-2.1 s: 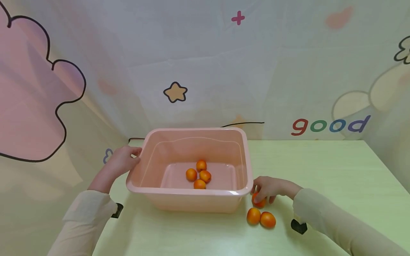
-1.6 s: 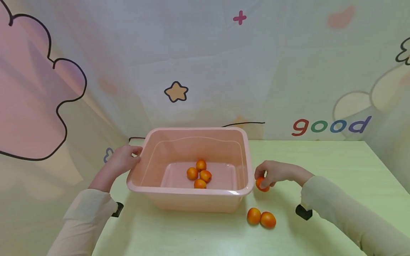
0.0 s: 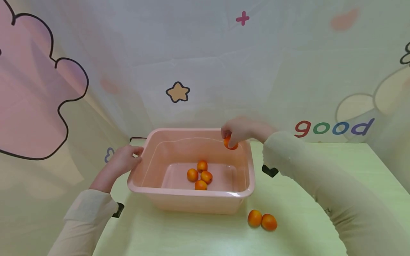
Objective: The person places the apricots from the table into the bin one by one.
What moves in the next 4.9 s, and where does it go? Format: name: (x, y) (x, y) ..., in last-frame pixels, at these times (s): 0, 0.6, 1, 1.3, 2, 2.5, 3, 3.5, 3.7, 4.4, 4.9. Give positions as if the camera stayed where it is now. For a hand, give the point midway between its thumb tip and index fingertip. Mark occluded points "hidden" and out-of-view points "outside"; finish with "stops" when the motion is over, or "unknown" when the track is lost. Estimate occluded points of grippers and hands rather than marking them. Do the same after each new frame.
red-orange apricot: (231, 142) (214, 155) (213, 160) (215, 161) (219, 172) stops
right hand: (228, 143) (211, 155) (212, 157) (214, 158) (213, 158) (210, 154) (235, 145) (256, 162) (255, 181) (250, 211) (249, 212)

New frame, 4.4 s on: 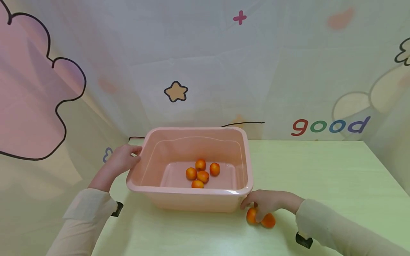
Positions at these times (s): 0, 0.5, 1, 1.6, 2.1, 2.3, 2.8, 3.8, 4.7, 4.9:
orange apricot: (253, 216) (251, 214) (255, 203) (267, 181) (265, 160) (259, 155) (237, 157) (219, 173) (229, 180) (229, 180)
right hand: (249, 209) (248, 210) (250, 199) (262, 180) (260, 160) (253, 156) (234, 157) (218, 173) (218, 177) (217, 173)

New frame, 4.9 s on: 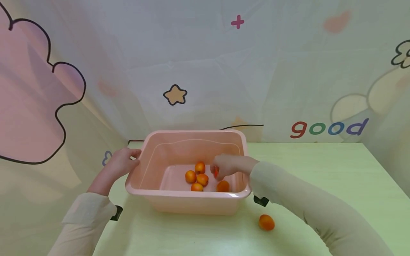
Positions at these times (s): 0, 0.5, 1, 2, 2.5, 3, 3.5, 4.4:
orange apricot: (267, 223) (267, 223) (267, 223) (267, 224) (264, 205) (265, 183) (262, 164) (221, 148)
right hand: (216, 176) (237, 149) (259, 182) (260, 217) (260, 201) (259, 182) (257, 163) (220, 150)

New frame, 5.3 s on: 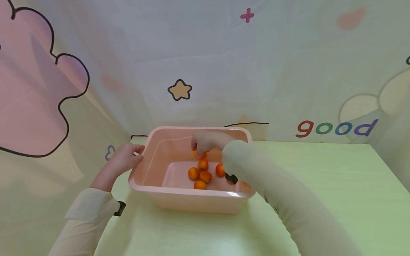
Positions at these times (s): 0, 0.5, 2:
orange apricot: (201, 153) (192, 159) (183, 170)
right hand: (200, 153) (196, 158) (182, 165)

